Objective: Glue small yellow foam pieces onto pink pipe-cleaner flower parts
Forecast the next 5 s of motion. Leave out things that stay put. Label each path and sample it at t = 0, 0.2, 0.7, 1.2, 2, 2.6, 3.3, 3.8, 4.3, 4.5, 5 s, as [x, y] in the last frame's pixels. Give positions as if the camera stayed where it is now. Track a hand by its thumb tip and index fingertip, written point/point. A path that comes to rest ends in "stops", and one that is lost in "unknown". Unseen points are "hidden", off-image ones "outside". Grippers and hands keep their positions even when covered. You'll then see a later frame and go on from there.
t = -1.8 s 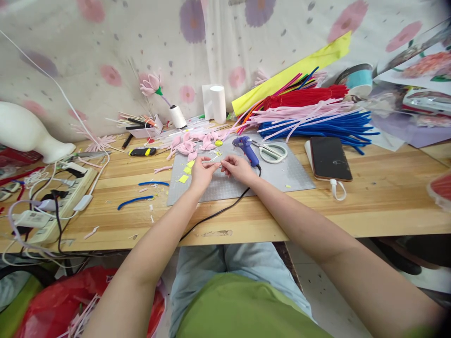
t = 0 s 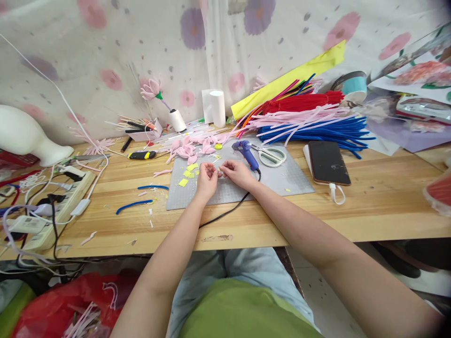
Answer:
white-handled scissors: [269, 156] [269, 156] [269, 156] [269, 156] [269, 156] [269, 156] [269, 156] [268, 155] [291, 165] [239, 170] [224, 173]
small stem with yellow foam tip: [218, 167] [218, 168] [219, 170] [221, 167] [220, 169] [220, 169] [210, 169] [201, 167] stops
left hand: [217, 170]/[212, 166] [218, 170]/[212, 167] [220, 171]/[213, 167] [222, 169]/[221, 169] [224, 170]/[223, 172] [223, 171]/[223, 173] [215, 168]/[212, 172] [206, 166]/[204, 169] [205, 166]/[204, 169] [206, 167]/[204, 168] [205, 170]/[204, 170]
right hand: [220, 167]/[222, 172] [219, 167]/[222, 172] [218, 168]/[221, 172] [217, 166]/[222, 170] [218, 167]/[220, 170] [216, 167]/[219, 168] [242, 170]/[246, 173] [267, 157]/[274, 158] [285, 165]/[291, 159] [241, 178]/[246, 166] [221, 182]/[228, 169]

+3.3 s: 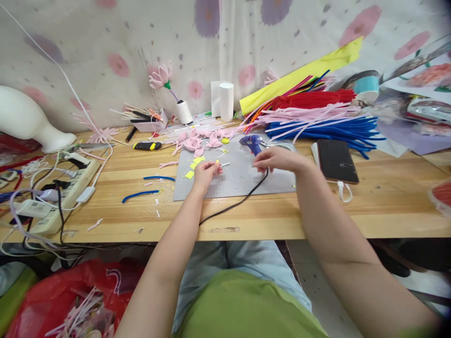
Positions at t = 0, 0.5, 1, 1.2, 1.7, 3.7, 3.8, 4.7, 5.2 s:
white-handled scissors: [280, 146] [276, 150] [301, 161] [250, 163] [232, 166] [279, 165] [278, 163] [272, 148] [270, 147]
small stem with yellow foam tip: [218, 162] [208, 160] [208, 160] [210, 160] [209, 160] [207, 160] [207, 160] [213, 149] hidden
left hand: [223, 161]/[219, 165] [213, 158]/[211, 162] [213, 158]/[211, 162] [214, 159]/[212, 161] [214, 163]/[212, 162] [213, 161]/[211, 162] [213, 161]/[211, 162] [215, 153]/[214, 153] [220, 151]/[219, 151]
right hand: [250, 165]/[254, 167] [274, 153]/[280, 154] [294, 160]/[299, 155] [249, 172]/[253, 161] [228, 175]/[235, 163] [270, 171]/[282, 167] unknown

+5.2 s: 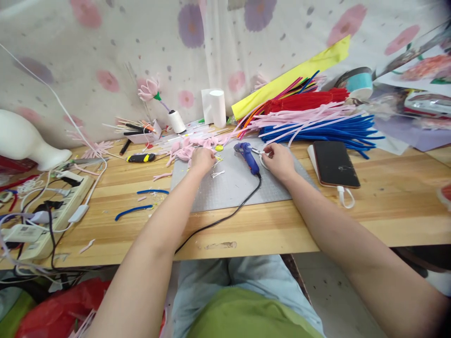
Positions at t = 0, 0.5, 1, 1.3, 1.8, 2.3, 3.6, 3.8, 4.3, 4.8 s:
left hand: [215, 159]/[214, 159] [209, 155]/[210, 156] [210, 157]/[211, 161] [213, 157]/[214, 164] [193, 161]/[198, 165] [172, 175]/[175, 169] [215, 173]/[216, 166] [215, 173]/[215, 166] [217, 173]/[218, 165] [217, 170]/[219, 169]
right hand: [264, 154]/[263, 152] [265, 155]/[265, 154] [259, 161]/[260, 161] [259, 161]/[259, 161] [261, 162]/[260, 165] [227, 172]/[223, 170] [227, 168]/[222, 162] [226, 170]/[221, 164] [226, 165]/[225, 162] [218, 170]/[222, 168]

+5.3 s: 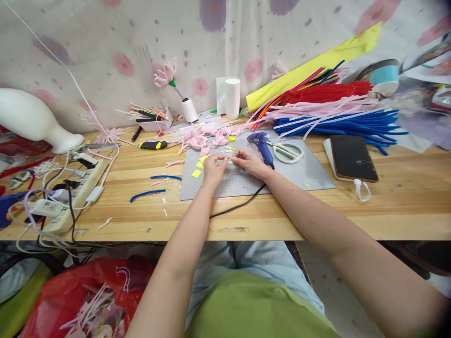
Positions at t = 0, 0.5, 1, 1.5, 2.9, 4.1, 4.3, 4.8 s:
left hand: [227, 159]/[228, 160] [230, 160]/[230, 161] [226, 160]/[227, 161] [226, 159]/[225, 162] [221, 158]/[222, 158] [181, 154]/[182, 159] [194, 153]/[193, 154] [226, 164]/[225, 155]
right hand: [229, 159]/[234, 160] [228, 159]/[234, 160] [229, 159]/[233, 160] [229, 160]/[228, 163] [226, 158]/[230, 161] [240, 162]/[232, 157] stops

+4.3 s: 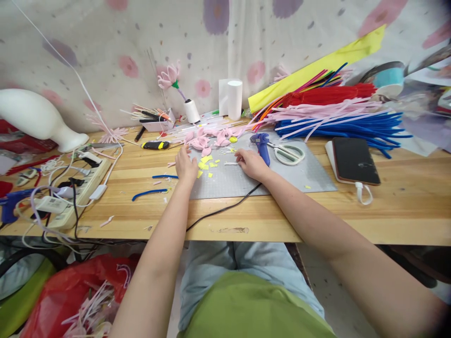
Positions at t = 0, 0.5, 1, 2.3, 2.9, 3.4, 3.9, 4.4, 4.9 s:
blue hot glue gun: [261, 144] [261, 144] [261, 144] [261, 144] [261, 144] [261, 144] [261, 144] [261, 144] [263, 132]
left hand: [196, 154]/[194, 154] [227, 164]/[227, 156] [231, 169]/[235, 154] [221, 164]/[222, 151] [220, 158]/[215, 145] [215, 159]/[208, 149] [204, 157]/[201, 155] [208, 160]/[206, 160] [217, 163]/[210, 157]
right hand: [241, 162]/[233, 158] [241, 162]/[233, 154] [242, 157]/[236, 146] unknown

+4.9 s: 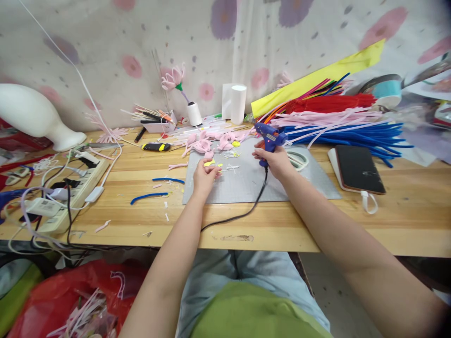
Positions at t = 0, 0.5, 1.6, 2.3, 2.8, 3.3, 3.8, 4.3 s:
blue hot glue gun: [269, 137] [244, 148] [257, 144] [244, 162] stops
left hand: [221, 167]/[213, 161] [236, 171]/[229, 162] [228, 166]/[225, 168] [217, 167]/[217, 168] stops
right hand: [253, 149]/[257, 147] [231, 166]/[236, 157] [240, 159]/[247, 153] [238, 171]/[239, 168] [238, 172]/[237, 168] [238, 172]/[238, 169] stops

